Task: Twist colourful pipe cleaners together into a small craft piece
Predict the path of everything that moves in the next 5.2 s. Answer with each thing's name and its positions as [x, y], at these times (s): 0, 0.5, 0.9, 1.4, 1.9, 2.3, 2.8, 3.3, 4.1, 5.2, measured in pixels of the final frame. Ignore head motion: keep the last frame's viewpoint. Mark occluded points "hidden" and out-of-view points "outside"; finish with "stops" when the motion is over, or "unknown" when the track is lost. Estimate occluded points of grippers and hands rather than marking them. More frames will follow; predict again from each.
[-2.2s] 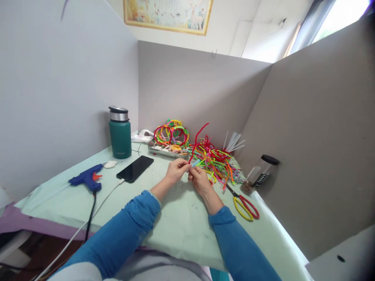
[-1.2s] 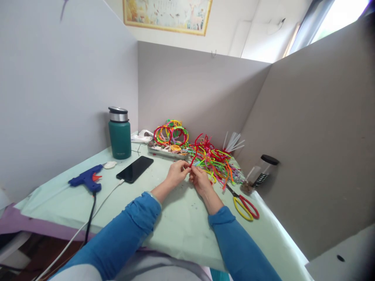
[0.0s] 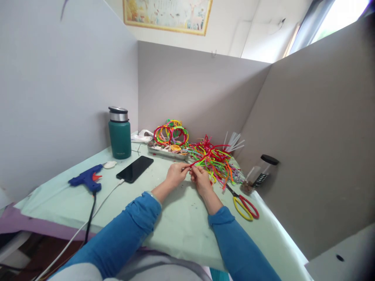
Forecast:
red, light blue and green twisted pipe cleaners: [195, 163] [196, 163] [197, 164] [197, 164] [195, 168] [193, 176] stops

